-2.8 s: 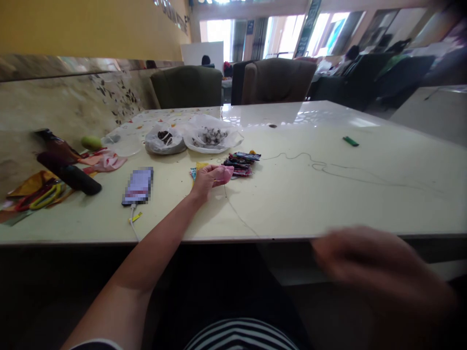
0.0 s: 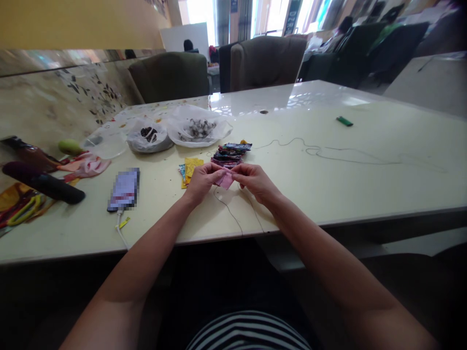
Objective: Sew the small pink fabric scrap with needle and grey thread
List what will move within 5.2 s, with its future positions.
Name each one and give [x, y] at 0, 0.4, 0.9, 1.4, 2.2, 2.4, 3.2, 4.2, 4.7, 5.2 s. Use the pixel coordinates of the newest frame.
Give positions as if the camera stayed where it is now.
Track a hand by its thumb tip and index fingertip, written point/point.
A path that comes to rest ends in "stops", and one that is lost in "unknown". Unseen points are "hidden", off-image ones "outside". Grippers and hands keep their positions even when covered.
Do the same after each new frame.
small pink fabric scrap: [226, 179] [226, 179] [226, 181] [226, 182] [219, 176] [217, 173] [214, 166] [211, 167] [213, 170] [217, 171]
needle with grey thread: [231, 213] [231, 213] [232, 213] [232, 213] [271, 184] [263, 185] [242, 188] [230, 203] [224, 212] [224, 212]
left hand: [228, 171]/[226, 172] [227, 171]/[227, 171] [227, 172]/[227, 172] [232, 174]/[229, 175] [221, 168]/[218, 171] [218, 165]/[215, 170] [210, 159]/[210, 161] [207, 162]/[206, 164] [218, 168]/[214, 172] [221, 171]/[216, 167]
right hand: [228, 174]/[229, 177] [229, 175]/[228, 176] [230, 176]/[231, 176] [228, 174]/[231, 170] [336, 173]/[336, 184] unknown

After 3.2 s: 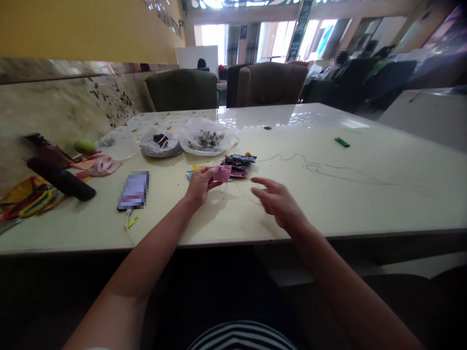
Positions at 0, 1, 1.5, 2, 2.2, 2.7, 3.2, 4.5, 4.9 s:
needle with grey thread: [246, 196] [235, 210] [228, 218] stops
left hand: [220, 167]/[219, 169] [216, 170]/[214, 171] [225, 176]/[221, 180] [228, 179]/[224, 175] [227, 182]/[227, 185] [226, 180]/[226, 182] [222, 173]/[222, 175] [219, 169]/[218, 171] [221, 173]/[220, 178]

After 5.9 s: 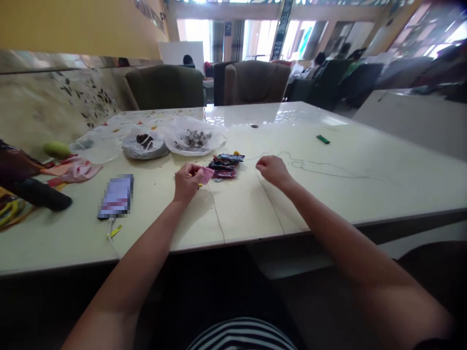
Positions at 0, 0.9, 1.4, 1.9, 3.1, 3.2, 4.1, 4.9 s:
left hand: [200, 170]/[201, 173] [207, 171]/[206, 174] [211, 171]/[208, 175] [212, 172]/[211, 174] stops
right hand: [257, 167]/[254, 171] [222, 163]/[225, 164] [218, 170]/[222, 176] [218, 172]/[220, 177] stops

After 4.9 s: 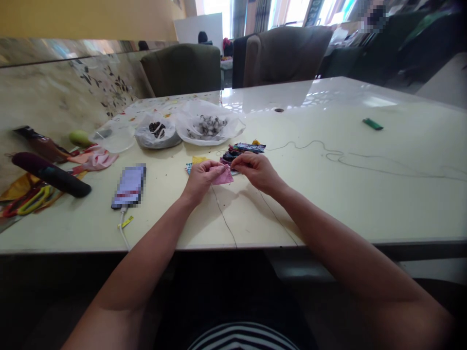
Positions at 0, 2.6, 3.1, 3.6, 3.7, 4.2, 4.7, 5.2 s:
needle with grey thread: [223, 216] hidden [251, 203] [223, 215] [218, 218] [227, 217] [231, 215] [231, 214]
left hand: [229, 166]/[225, 168] [218, 163]/[216, 165] [219, 163]/[216, 165] [217, 163]/[215, 165] [219, 163]/[217, 165] [231, 168]/[229, 166] stops

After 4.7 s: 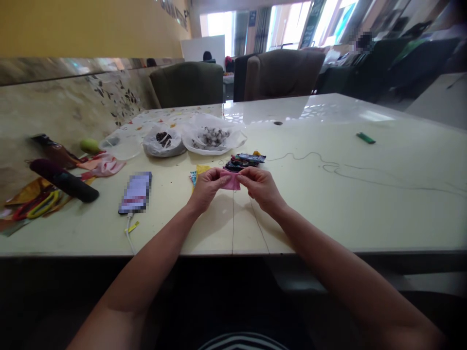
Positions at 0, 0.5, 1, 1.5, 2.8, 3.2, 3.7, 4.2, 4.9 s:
left hand: [233, 177]/[229, 176] [233, 176]/[231, 174] [233, 176]/[231, 180] [234, 177]/[232, 180] [232, 177]/[231, 179] [232, 177]/[229, 178] [233, 177]/[229, 179] [234, 178]/[230, 179] [237, 182]/[232, 185]

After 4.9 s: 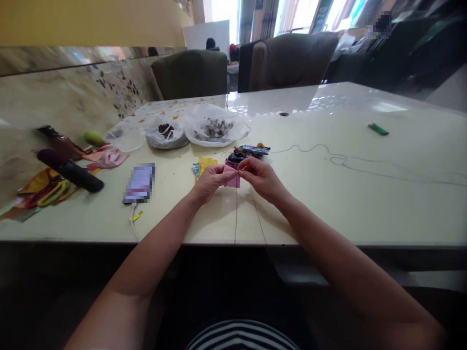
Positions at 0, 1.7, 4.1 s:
small pink fabric scrap: [231, 178] [219, 170] [213, 166]
needle with grey thread: [236, 216] [285, 205] [221, 214]
left hand: [240, 172]/[235, 176] [223, 164]/[220, 166] [216, 158]/[214, 161]
right hand: [236, 172]/[239, 173] [300, 177]/[296, 173] outside

